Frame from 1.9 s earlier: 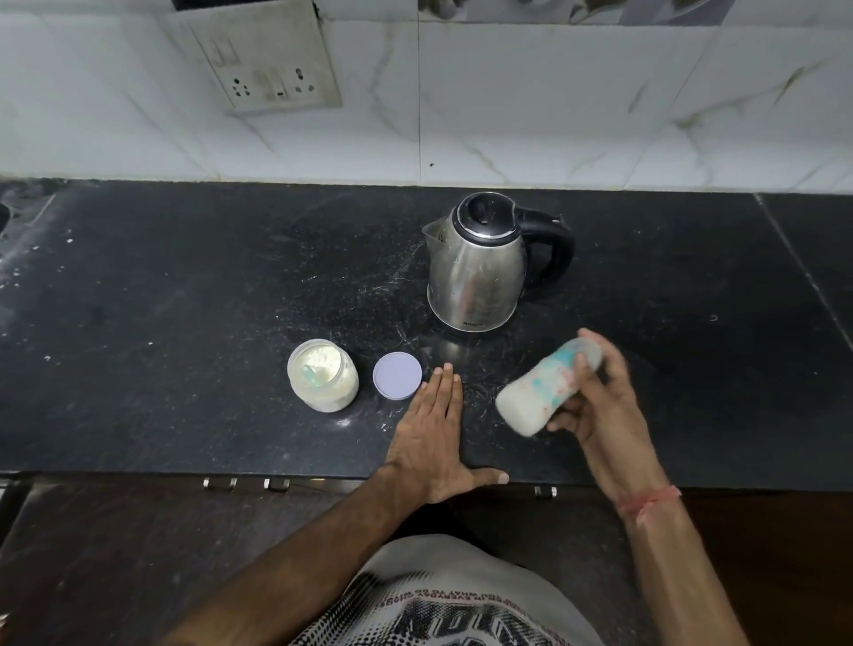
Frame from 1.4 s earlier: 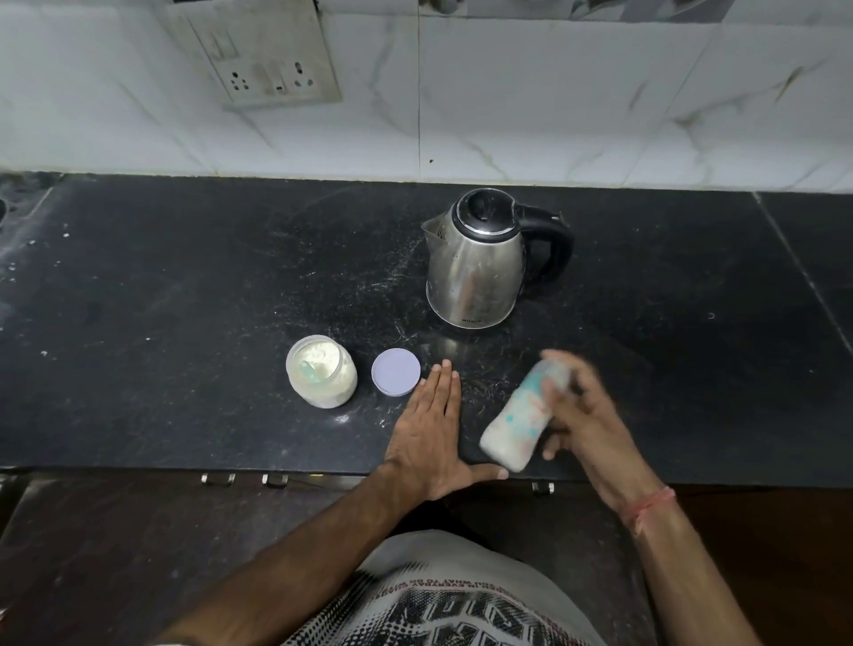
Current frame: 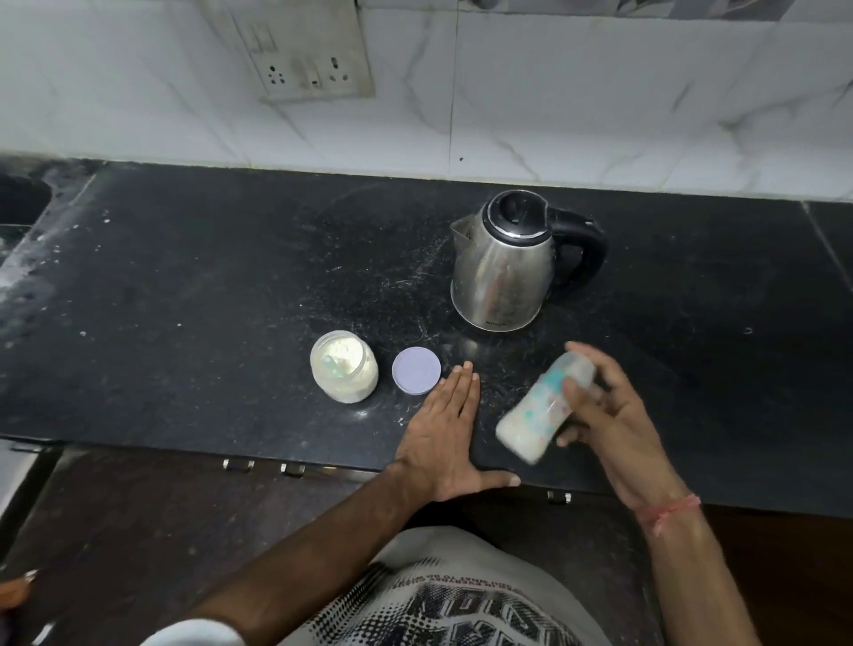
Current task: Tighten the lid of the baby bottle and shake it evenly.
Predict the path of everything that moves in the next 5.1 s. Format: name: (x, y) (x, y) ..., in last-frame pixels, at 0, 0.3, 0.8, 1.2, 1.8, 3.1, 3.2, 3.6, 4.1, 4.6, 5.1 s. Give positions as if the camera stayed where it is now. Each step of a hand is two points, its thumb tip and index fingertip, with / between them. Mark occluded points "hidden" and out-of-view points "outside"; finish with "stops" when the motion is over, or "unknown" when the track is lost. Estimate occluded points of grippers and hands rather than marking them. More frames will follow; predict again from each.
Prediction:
baby bottle with teal collar: (544, 408) (585, 394) (554, 401) (552, 412) (545, 425) (534, 409) (549, 385) (544, 423) (542, 426) (550, 400) (560, 393)
right hand: (563, 386)/(566, 348) (614, 379)/(608, 351) (578, 376)/(574, 351) (571, 380)/(565, 349) (564, 384)/(555, 356) (552, 372)/(548, 346) (569, 359)/(565, 329) (556, 380)/(544, 349) (557, 379)/(544, 351) (570, 370)/(556, 345) (580, 363)/(565, 346)

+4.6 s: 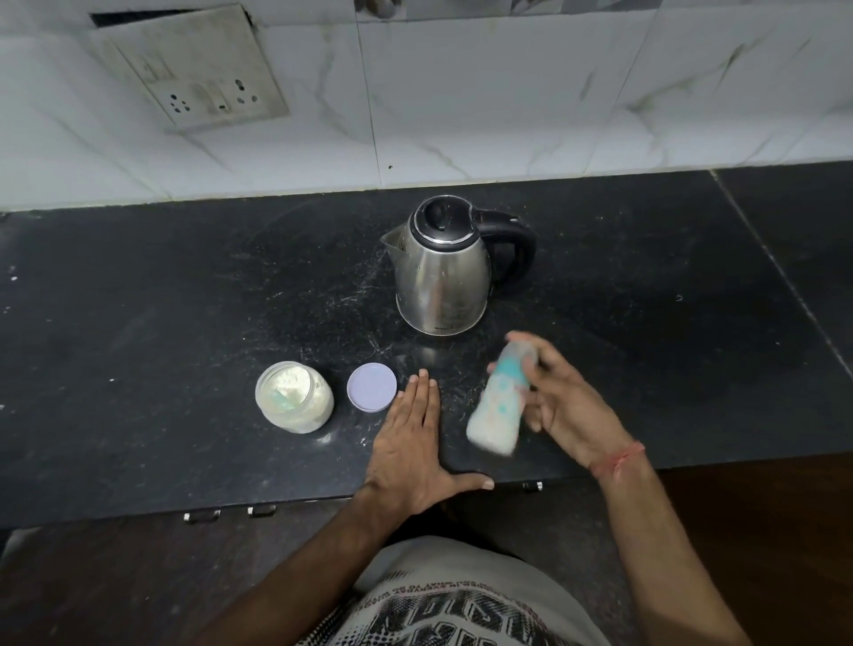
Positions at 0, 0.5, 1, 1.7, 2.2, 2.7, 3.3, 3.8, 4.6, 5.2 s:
baby bottle with teal collar: (503, 398) (512, 389) (512, 402) (518, 415) (523, 435) (553, 473) (545, 469) (546, 458) (544, 451) (530, 437)
right hand: (516, 365)/(501, 342) (526, 357)/(511, 342) (516, 369)/(498, 357) (512, 370)/(492, 360) (511, 398)/(488, 390) (508, 405)/(484, 406) (503, 409)/(482, 409) (501, 402)/(474, 404) (495, 389)/(472, 395) (492, 379)/(470, 381)

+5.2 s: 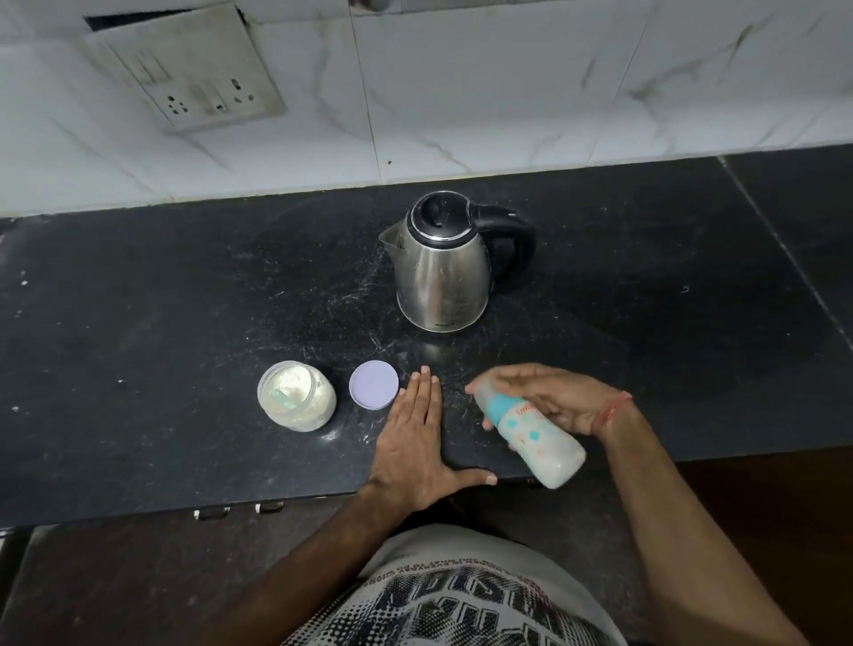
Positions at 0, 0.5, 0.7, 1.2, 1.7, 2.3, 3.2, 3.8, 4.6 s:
baby bottle with teal collar: (530, 434) (525, 445) (520, 441) (529, 435) (527, 433) (500, 414) (532, 437) (508, 408) (510, 407)
right hand: (492, 376)/(470, 378) (494, 403)/(474, 411) (489, 395)/(471, 401) (485, 392)/(466, 399) (484, 396)/(466, 409) (473, 373)/(458, 380) (483, 394)/(466, 410) (486, 366)/(465, 373) (499, 357)/(480, 355)

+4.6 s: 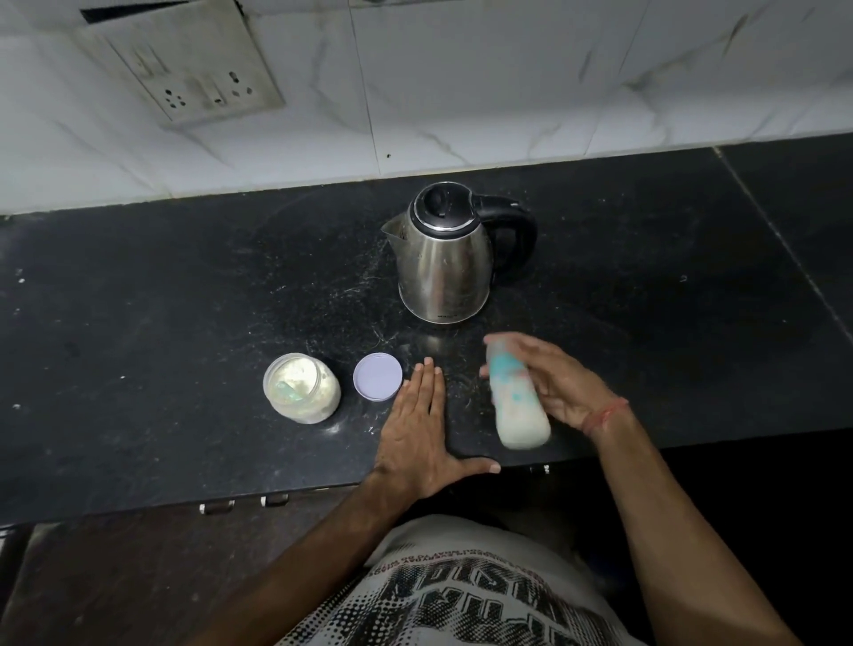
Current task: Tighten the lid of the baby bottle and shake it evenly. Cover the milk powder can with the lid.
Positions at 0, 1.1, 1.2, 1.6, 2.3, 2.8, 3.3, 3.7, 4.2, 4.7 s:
baby bottle with teal collar: (514, 396) (502, 373) (505, 356) (504, 356) (500, 366) stops
round lavender lid: (377, 377) (377, 377) (377, 377) (377, 377) (377, 377) (377, 377) (374, 377) (351, 333) (282, 384) (286, 379)
left hand: (501, 462)/(432, 365) (502, 463)/(432, 364) (503, 463)/(432, 363) (503, 462)/(433, 362) (474, 417)/(441, 361) (378, 371)/(327, 343) (335, 383)/(261, 358) (335, 385)/(256, 361) (304, 389)/(246, 359) (315, 384)/(244, 360)
right hand: (503, 345)/(484, 345) (515, 333)/(510, 318) (522, 323)/(526, 303) (493, 354)/(506, 317) (479, 381)/(496, 324) (401, 352)/(397, 322) (361, 404)/(349, 346) (328, 350)/(327, 303) (288, 416)/(286, 388) (257, 410)/(292, 356)

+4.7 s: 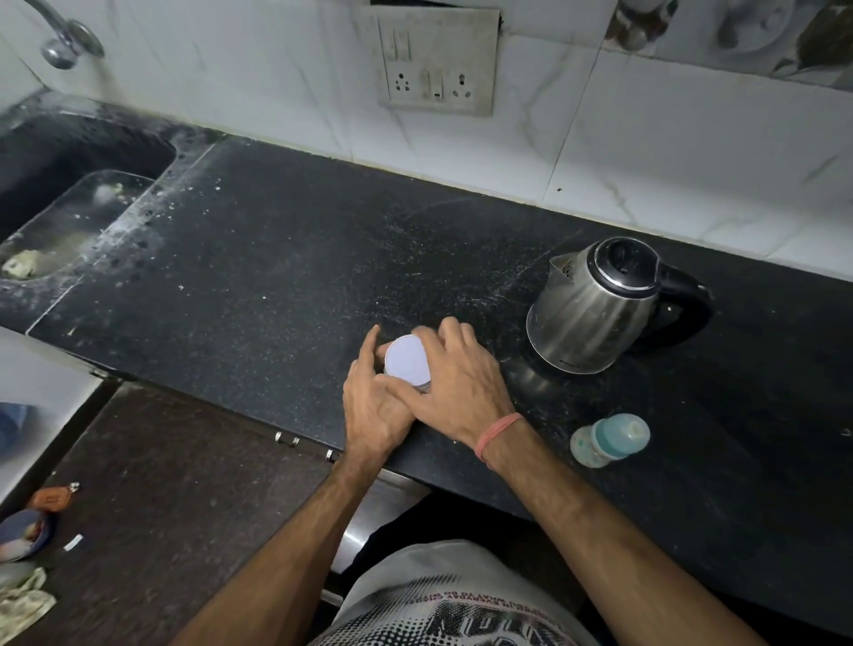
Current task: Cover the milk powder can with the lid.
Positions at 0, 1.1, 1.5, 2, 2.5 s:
left hand: (433, 377)/(376, 327) (444, 386)/(376, 326) (441, 381)/(390, 333) (439, 387)/(410, 349) (438, 390)/(413, 350)
right hand: (382, 379)/(422, 342) (408, 384)/(387, 341) (379, 350)/(437, 346) (389, 383)/(416, 340) (380, 374)/(415, 341)

